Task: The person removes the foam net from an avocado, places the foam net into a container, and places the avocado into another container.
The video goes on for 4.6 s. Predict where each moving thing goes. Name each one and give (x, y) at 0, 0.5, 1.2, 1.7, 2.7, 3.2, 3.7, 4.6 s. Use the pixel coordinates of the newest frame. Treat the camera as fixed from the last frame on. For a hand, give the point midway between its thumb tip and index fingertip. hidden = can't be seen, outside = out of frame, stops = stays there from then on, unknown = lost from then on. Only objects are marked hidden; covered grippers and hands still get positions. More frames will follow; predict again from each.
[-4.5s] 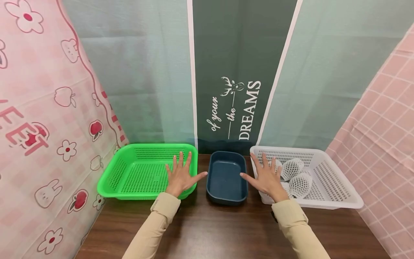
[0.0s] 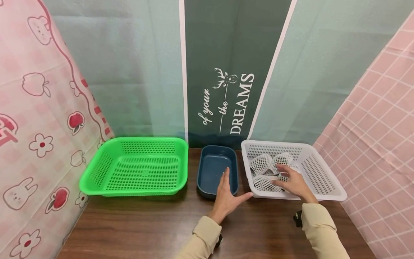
left hand: (244, 181) (247, 182) (252, 184) (255, 183) (259, 183) stops
right hand: (279, 175) (278, 178) (277, 183) (277, 183) (270, 187) (271, 188) (271, 188) (269, 183)

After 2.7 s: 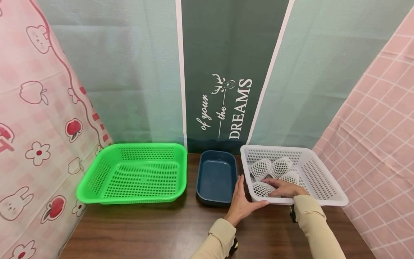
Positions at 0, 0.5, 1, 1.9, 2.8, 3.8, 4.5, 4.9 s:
white foam net sleeve: (265, 190) (265, 190) (265, 190) (265, 188) (264, 188) (265, 186) (266, 180) (268, 176)
dark green avocado: (263, 190) (263, 190) (263, 190) (263, 188) (263, 188) (264, 186) (265, 180) (266, 176)
left hand: (259, 188) (261, 189) (262, 188) (262, 187) (262, 187) (260, 184) (255, 177) (251, 173)
right hand: (270, 192) (272, 193) (272, 193) (270, 188) (266, 188) (268, 183) (274, 176) (277, 172)

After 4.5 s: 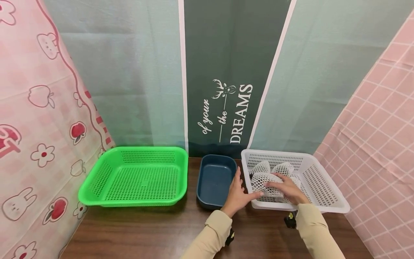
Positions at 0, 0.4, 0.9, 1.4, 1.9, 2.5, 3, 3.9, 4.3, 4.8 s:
white foam net sleeve: (267, 184) (268, 180) (270, 177) (268, 175) (259, 175) (251, 183) (246, 188) (239, 196) (236, 201) (234, 205)
dark green avocado: (265, 184) (266, 179) (268, 175) (266, 174) (257, 174) (249, 182) (244, 187) (237, 195) (234, 200) (232, 203)
left hand: (255, 181) (251, 177) (244, 172) (240, 171) (235, 172) (231, 174) (227, 176) (222, 179) (224, 186) (227, 193)
right hand: (274, 181) (277, 177) (278, 172) (275, 171) (266, 172) (257, 179) (253, 184) (244, 193) (240, 197) (238, 201)

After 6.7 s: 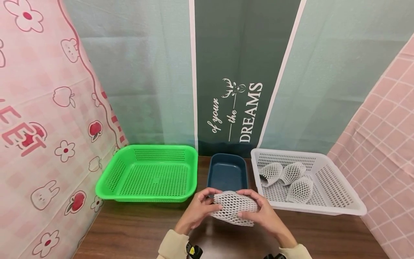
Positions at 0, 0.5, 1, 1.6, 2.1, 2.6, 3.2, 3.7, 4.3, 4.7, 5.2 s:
white foam net sleeve: (234, 209) (231, 215) (227, 225) (224, 232) (223, 236) stops
dark green avocado: (232, 207) (228, 214) (225, 224) (222, 231) (221, 235) (221, 237) (222, 237) (221, 236) (220, 236) stops
left hand: (227, 203) (223, 211) (219, 222) (215, 229) (215, 233) (215, 234) (215, 234) (210, 228) (213, 233) (219, 232) (217, 232)
right hand: (243, 206) (241, 215) (236, 224) (233, 230) (232, 234) (232, 236) (232, 236) (237, 235) stops

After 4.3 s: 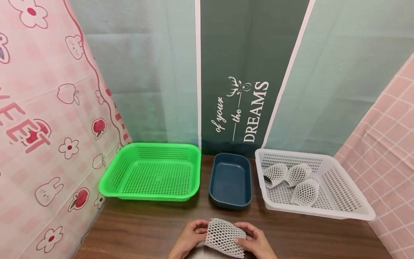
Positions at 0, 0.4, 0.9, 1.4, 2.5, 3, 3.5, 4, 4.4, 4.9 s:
white foam net sleeve: (225, 237) (226, 237) (226, 237) (231, 236) (237, 233) (238, 221) (239, 209) (239, 196) (238, 188) (238, 183)
dark green avocado: (223, 237) (222, 236) (221, 235) (217, 231) (207, 227) (201, 217) (194, 206) (187, 195) (181, 186) (180, 177)
left hand: (215, 233) (221, 233) (219, 233) (216, 233) (210, 228) (203, 220) (195, 208) (188, 197) (183, 187) (181, 178)
right hand: (240, 236) (239, 237) (240, 236) (246, 232) (255, 229) (255, 217) (256, 207) (255, 195) (255, 189) (253, 183)

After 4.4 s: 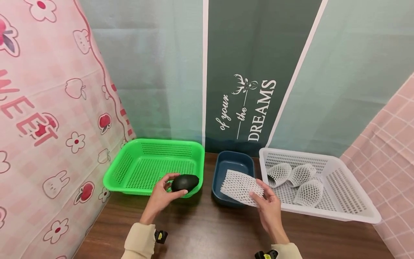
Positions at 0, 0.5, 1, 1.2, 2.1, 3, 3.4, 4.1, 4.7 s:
white foam net sleeve: (242, 187) (241, 182) (237, 179) (236, 178) (232, 179) (229, 181) stops
dark green avocado: (185, 183) (184, 174) (184, 170) (184, 169) (185, 174) (184, 179) (185, 180) stops
left hand: (187, 185) (185, 175) (187, 171) (187, 171) (190, 175) (189, 180) stops
right hand: (259, 188) (257, 182) (253, 179) (251, 178) (245, 177) (241, 182) (238, 184) stops

